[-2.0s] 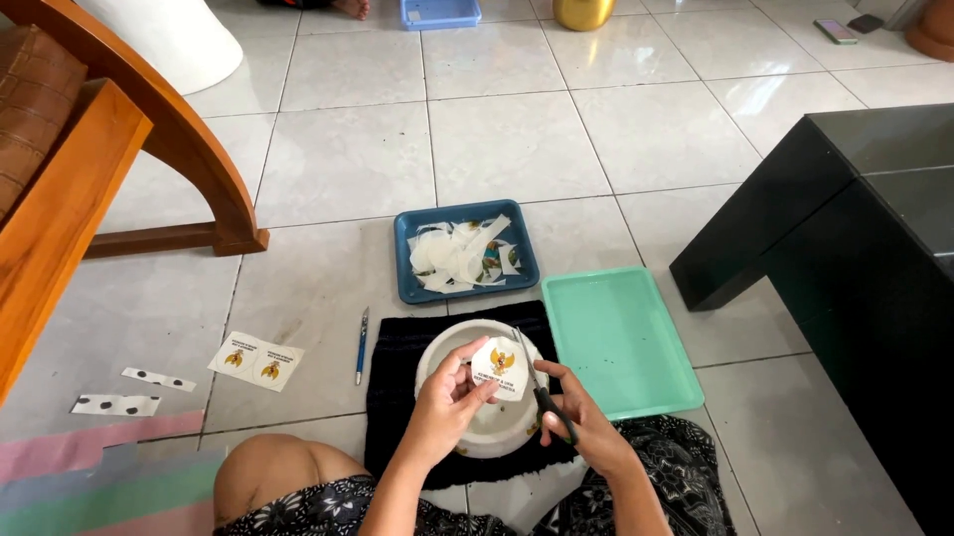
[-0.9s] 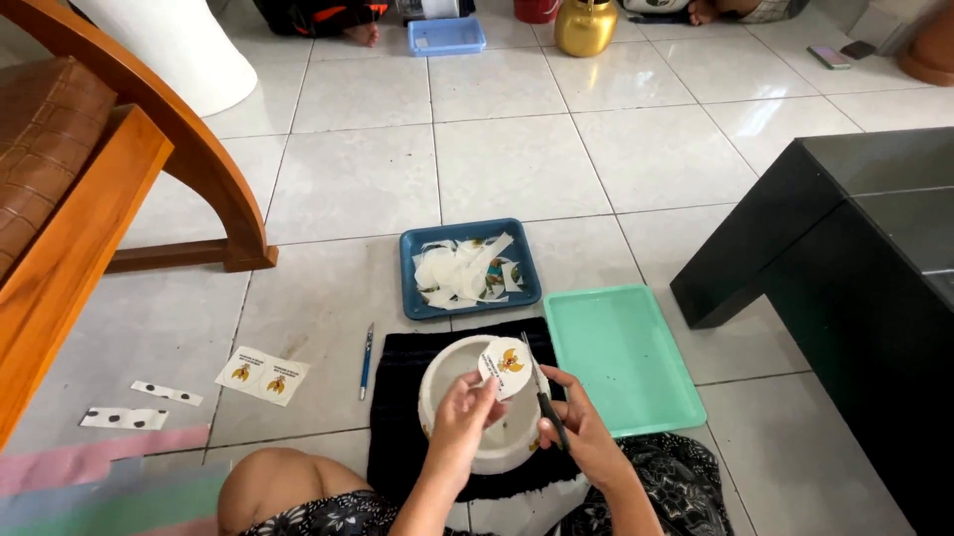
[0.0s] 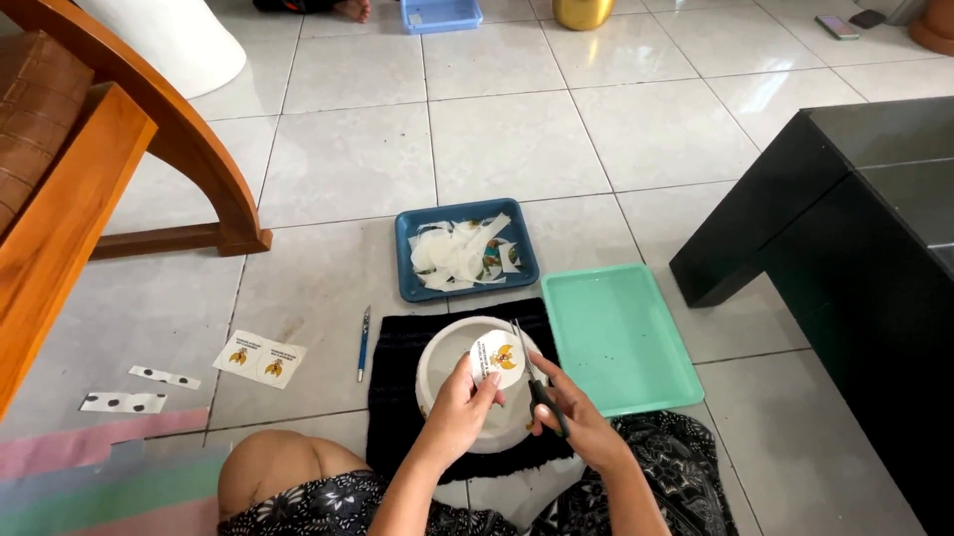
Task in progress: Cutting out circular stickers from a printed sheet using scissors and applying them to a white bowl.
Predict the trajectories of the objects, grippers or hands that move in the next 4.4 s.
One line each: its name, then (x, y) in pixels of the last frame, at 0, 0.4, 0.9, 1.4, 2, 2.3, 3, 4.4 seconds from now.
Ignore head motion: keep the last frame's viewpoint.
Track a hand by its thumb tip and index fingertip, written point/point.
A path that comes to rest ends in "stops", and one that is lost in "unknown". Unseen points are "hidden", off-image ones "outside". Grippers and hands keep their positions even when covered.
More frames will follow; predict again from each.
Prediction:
round white sticker with gold eagle emblem: (498, 359) (494, 358) (487, 348) (472, 351) (480, 356) (480, 358) (487, 371) (469, 276)
scissors with black and green handles: (537, 384) (535, 384) (536, 385) (525, 390) (530, 394) (530, 394) (532, 395) (557, 366)
left hand: (499, 371)/(505, 360) (491, 368)/(498, 359) (476, 356)/(487, 359) (477, 354)/(493, 344) (487, 361)/(505, 357) (490, 362)/(508, 368) (493, 377)/(507, 381) (475, 279)/(475, 274)
right hand: (535, 404)/(529, 351) (536, 407)/(529, 358) (535, 407)/(529, 360) (525, 411)/(514, 363) (529, 411)/(514, 356) (532, 412)/(515, 359) (538, 414)/(518, 364) (564, 377)/(555, 352)

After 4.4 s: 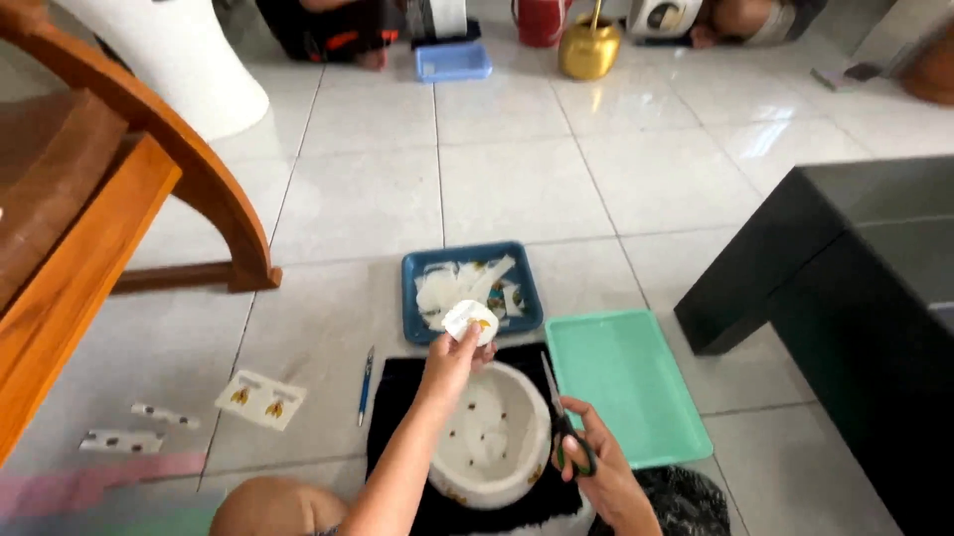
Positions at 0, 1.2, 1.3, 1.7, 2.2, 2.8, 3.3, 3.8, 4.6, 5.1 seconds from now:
round white sticker with gold eagle emblem: (471, 323) (479, 319) (486, 336) (454, 382) (471, 387) (496, 410) stops
scissors with black and green handles: (559, 417) (584, 409) (582, 409) (572, 410) (535, 439) (528, 441) (525, 440) (525, 439) (527, 437) (532, 447)
left hand: (477, 326)/(477, 320) (483, 311)/(482, 307) (476, 329)/(471, 323) (448, 386)/(446, 385) (468, 401)/(466, 408) (507, 421)/(503, 401) (508, 420)/(506, 403) (511, 422)/(511, 414) (515, 420)/(513, 410) (508, 426)/(507, 420)
right hand: (566, 430)/(557, 402) (586, 416)/(572, 389) (585, 417)/(571, 390) (574, 420)/(558, 398) (534, 459)/(508, 440) (527, 465)/(504, 440) (519, 467)/(502, 440) (520, 469)/(509, 435) (527, 462)/(512, 459) (531, 471)/(521, 468)

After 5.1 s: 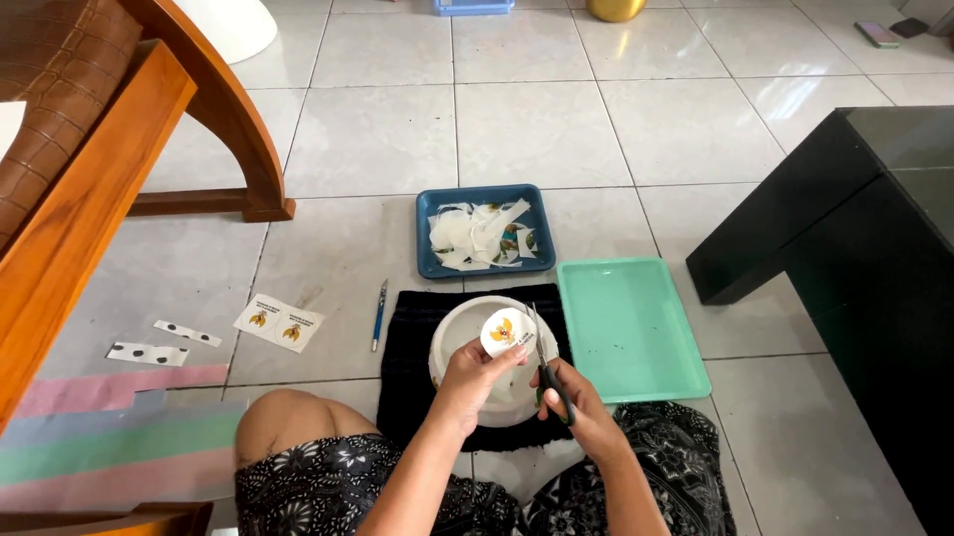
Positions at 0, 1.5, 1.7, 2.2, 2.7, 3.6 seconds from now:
round white sticker with gold eagle emblem: (508, 333) (500, 334) (493, 309) (490, 187) (375, 263) (340, 300)
scissors with black and green handles: (546, 369) (540, 379) (558, 358) (589, 344) (568, 352) (373, 357)
left hand: (523, 349)/(522, 344) (501, 345)/(505, 332) (496, 314)/(503, 302) (489, 199)/(484, 202) (381, 272)/(388, 286) (343, 310)/(355, 307)
right hand: (544, 389)/(532, 389) (532, 390)/(530, 396) (550, 373)/(540, 380) (587, 350)/(571, 358) (552, 361)/(558, 347) (371, 374)/(370, 368)

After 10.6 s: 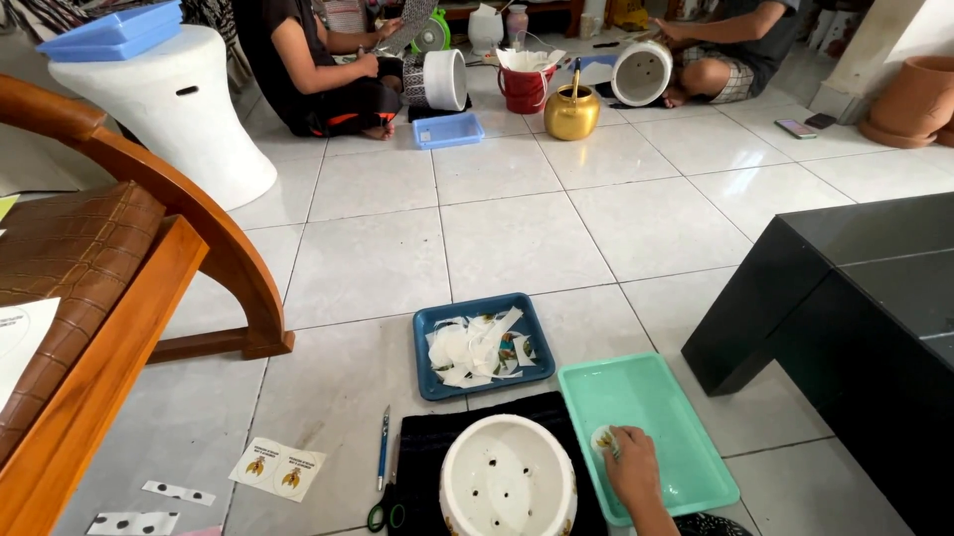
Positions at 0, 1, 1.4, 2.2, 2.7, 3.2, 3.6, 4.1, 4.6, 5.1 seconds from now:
right hand: (609, 453)/(612, 429) (604, 455)/(609, 428) (605, 453)/(609, 427) (607, 441)/(605, 432) (618, 438)/(612, 438) (617, 440)/(611, 441) (619, 441)/(611, 438) (620, 449)/(616, 439) (620, 449)/(619, 455) (626, 442)/(625, 453)

